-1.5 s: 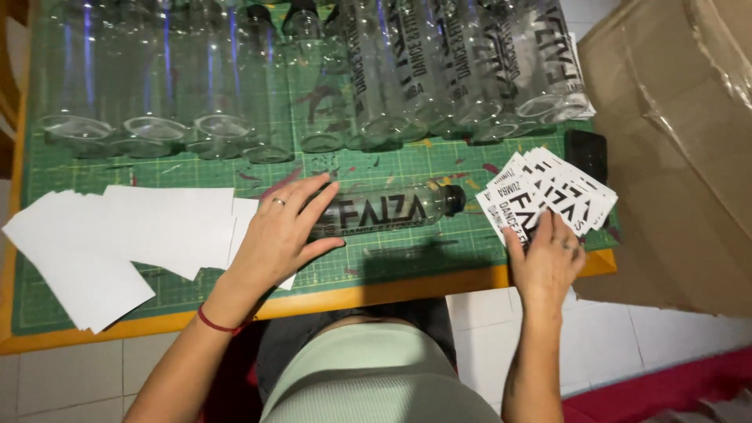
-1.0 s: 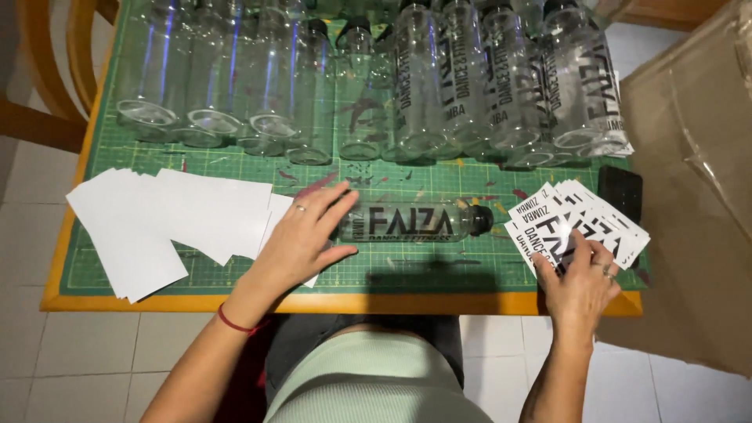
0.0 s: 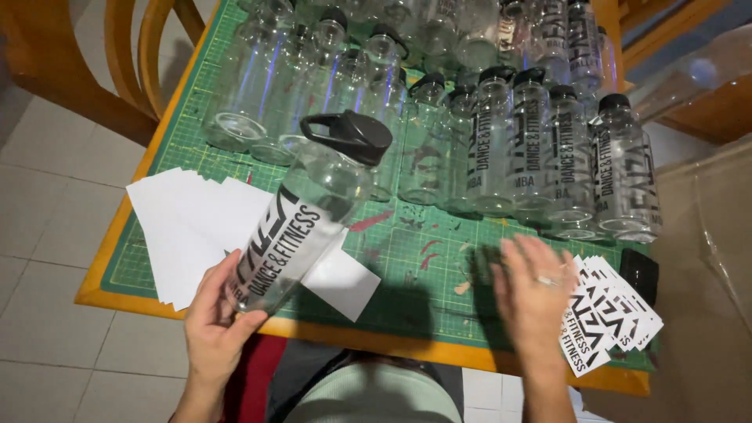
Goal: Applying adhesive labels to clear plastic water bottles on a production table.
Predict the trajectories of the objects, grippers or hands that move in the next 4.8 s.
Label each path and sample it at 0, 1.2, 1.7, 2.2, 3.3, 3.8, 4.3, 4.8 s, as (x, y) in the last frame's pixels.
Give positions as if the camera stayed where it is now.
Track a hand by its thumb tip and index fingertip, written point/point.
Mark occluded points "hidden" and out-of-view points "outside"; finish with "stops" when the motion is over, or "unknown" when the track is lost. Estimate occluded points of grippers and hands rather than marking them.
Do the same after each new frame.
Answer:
clear bottle with black cap and FAIZA print: (302, 217) (343, 186) (429, 146) (458, 136) (452, 141) (447, 145) stops
clear bottle with black cap: (424, 141) (488, 137) (655, 261) (661, 304) (606, 300) (542, 272) (466, 290) (452, 278)
left hand: (263, 313)/(236, 255) (314, 293)/(288, 240) (415, 215)/(390, 168) (463, 195)/(435, 157) (449, 204)/(441, 164) (518, 379)/(499, 286) (421, 310)/(451, 266) (420, 305)/(437, 247)
right hand: (496, 266)/(506, 243) (468, 240)/(542, 196) (621, 385)/(707, 368) (630, 393)/(723, 407) (557, 401)/(668, 394) (470, 358)/(486, 364) (546, 331)/(594, 317) (521, 313)/(536, 286)

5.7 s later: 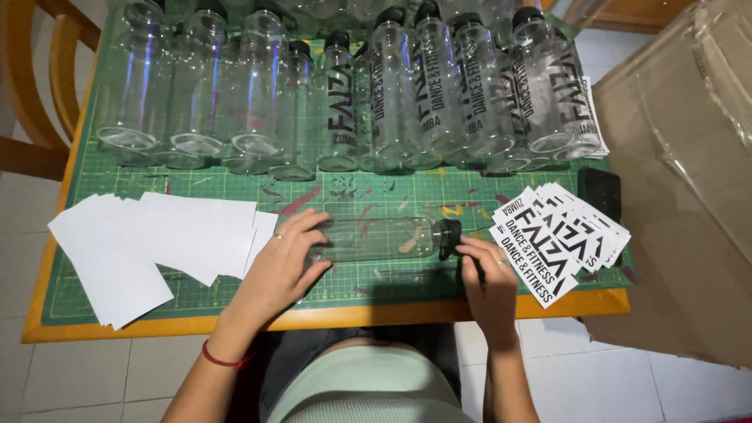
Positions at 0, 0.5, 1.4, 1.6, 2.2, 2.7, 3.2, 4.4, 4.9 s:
FAIZA adhesive label: (536, 239) (530, 235) (530, 234) (529, 233) (548, 228) (418, 285) (421, 270) (422, 282) (434, 276)
left hand: (331, 264)/(327, 237) (326, 246)/(342, 227) (333, 261)/(333, 221) (331, 262)/(331, 223) (329, 261)/(328, 226) (387, 281)/(395, 259) (397, 287)/(410, 262) (392, 330)/(425, 270) (398, 336)/(420, 274)
right hand: (466, 255)/(456, 251) (518, 259)/(551, 240) (524, 253)/(553, 230) (525, 251)/(554, 229) (572, 236)/(579, 227) (460, 276)/(457, 265) (404, 295)/(406, 273) (410, 298)/(422, 286) (421, 297)/(426, 291)

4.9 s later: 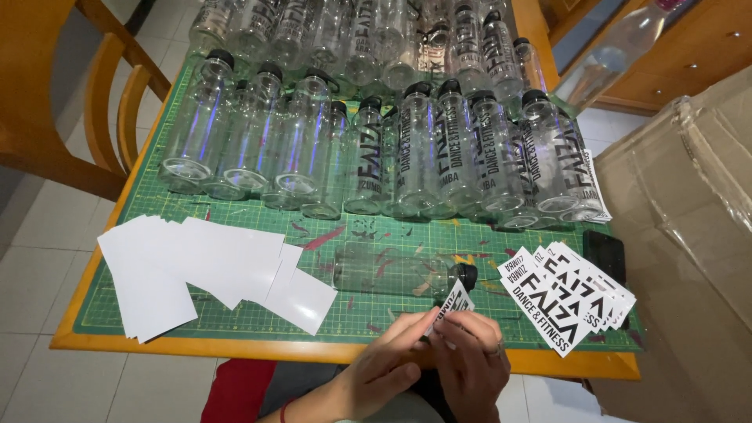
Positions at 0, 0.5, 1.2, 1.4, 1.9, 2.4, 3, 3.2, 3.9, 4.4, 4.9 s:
FAIZA adhesive label: (451, 308) (451, 309) (447, 308) (449, 308) (446, 309) (442, 309) (436, 310) (435, 310) (451, 320) (477, 308) (552, 323)
white label backing sheet: hidden hidden hidden hidden hidden hidden hidden hidden (410, 312) (347, 288) (214, 254)
left hand: (415, 364)/(435, 310) (416, 369)/(436, 311) (413, 364)/(433, 309) (414, 364)/(434, 311) (413, 367)/(434, 311) (415, 349)/(432, 314) (415, 339)/(414, 337) (414, 338)/(416, 339) (383, 321)/(386, 321) (287, 292)/(294, 292) (160, 275)/(167, 279)
right hand: (435, 332)/(440, 327) (431, 334)/(439, 328) (427, 336)/(439, 327) (433, 332)/(439, 327) (430, 335)/(437, 326) (433, 336)/(436, 329) (414, 349)/(426, 335) (425, 343)/(428, 334) (482, 321)/(476, 324) (537, 322)/(517, 301) (591, 338)/(573, 303)

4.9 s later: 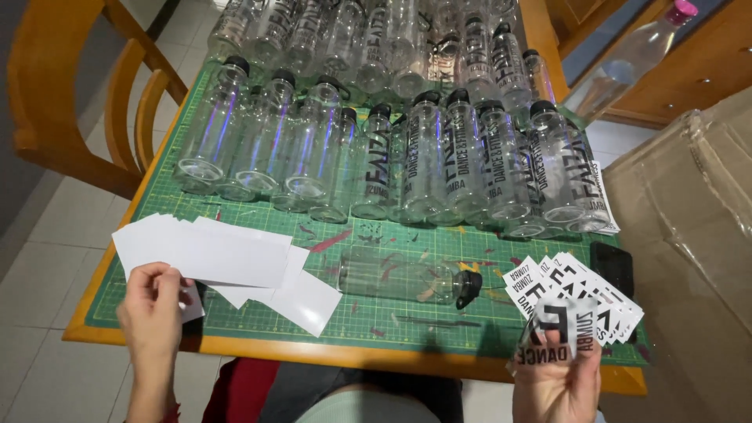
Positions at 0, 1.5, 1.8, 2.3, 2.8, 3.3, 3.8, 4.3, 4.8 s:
FAIZA adhesive label: (557, 333) (442, 326) (433, 329) (427, 329) (414, 339) (406, 317) (403, 290) (401, 286) (401, 283)
left hand: (172, 273)/(178, 277) (404, 335)/(413, 321) (394, 338)/(405, 326) (375, 321)/(389, 310) (353, 326)/(354, 328) (351, 310)/(348, 310) (350, 287)/(344, 290) stops
right hand: (597, 348)/(579, 312) (448, 349)/(476, 338) (483, 338)/(485, 325) (486, 343)/(484, 343) (470, 343)/(466, 345) (456, 308)/(463, 315) (450, 280)/(455, 281) (447, 276)/(449, 275) (447, 274)/(449, 274)

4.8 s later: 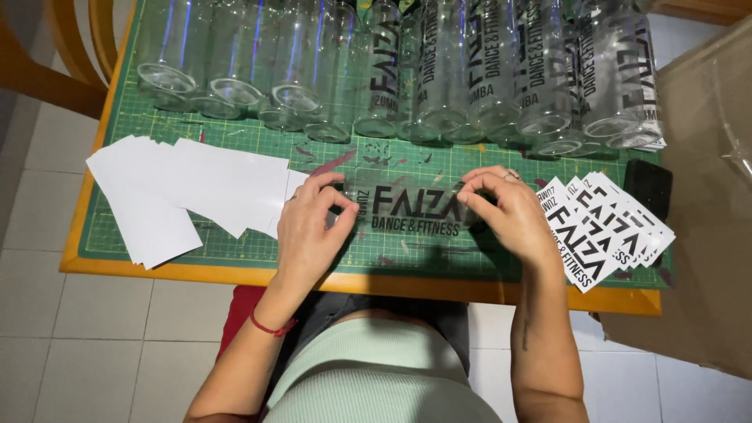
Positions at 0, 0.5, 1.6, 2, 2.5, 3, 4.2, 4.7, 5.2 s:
left hand: (353, 209)/(346, 214) (355, 207)/(346, 213) (356, 207)/(346, 213) (356, 209)/(347, 214) (357, 208)/(348, 213) (357, 211)/(347, 215) (337, 206)/(346, 200) (358, 202)/(345, 199) (364, 200)/(343, 189)
right hand: (463, 198)/(466, 198) (462, 197)/(465, 197) (461, 196)/(464, 195) (461, 198)/(465, 194) (460, 200)/(475, 164) (409, 198)/(432, 159) (354, 197)/(375, 152) (396, 196)/(421, 177) (440, 203)/(485, 175)

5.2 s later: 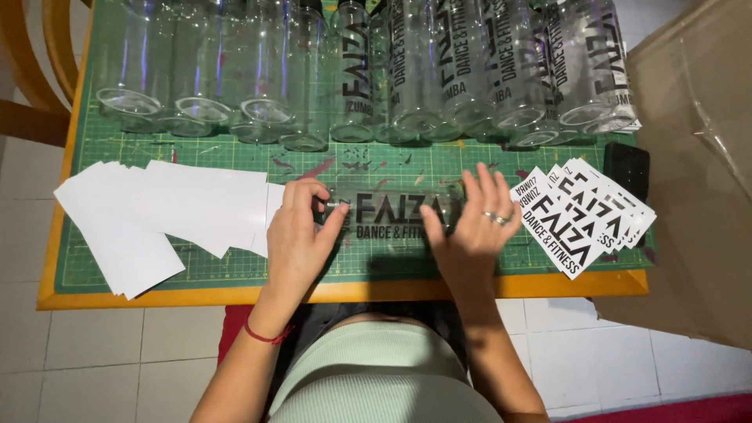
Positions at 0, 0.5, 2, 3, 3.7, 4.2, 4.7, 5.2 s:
left hand: (346, 209)/(324, 200) (347, 207)/(346, 198) (352, 203)/(355, 187) (379, 212)/(387, 189) (345, 213)/(355, 188) (347, 214)/(356, 185) (346, 205)/(355, 181) (347, 201)/(355, 183)
right hand: (422, 206)/(464, 175) (406, 214)/(403, 208) (437, 211)/(441, 195) (411, 214)/(428, 182) (396, 219)/(408, 178) (351, 220)/(365, 175) (445, 220)/(463, 178) (382, 214)/(394, 167)

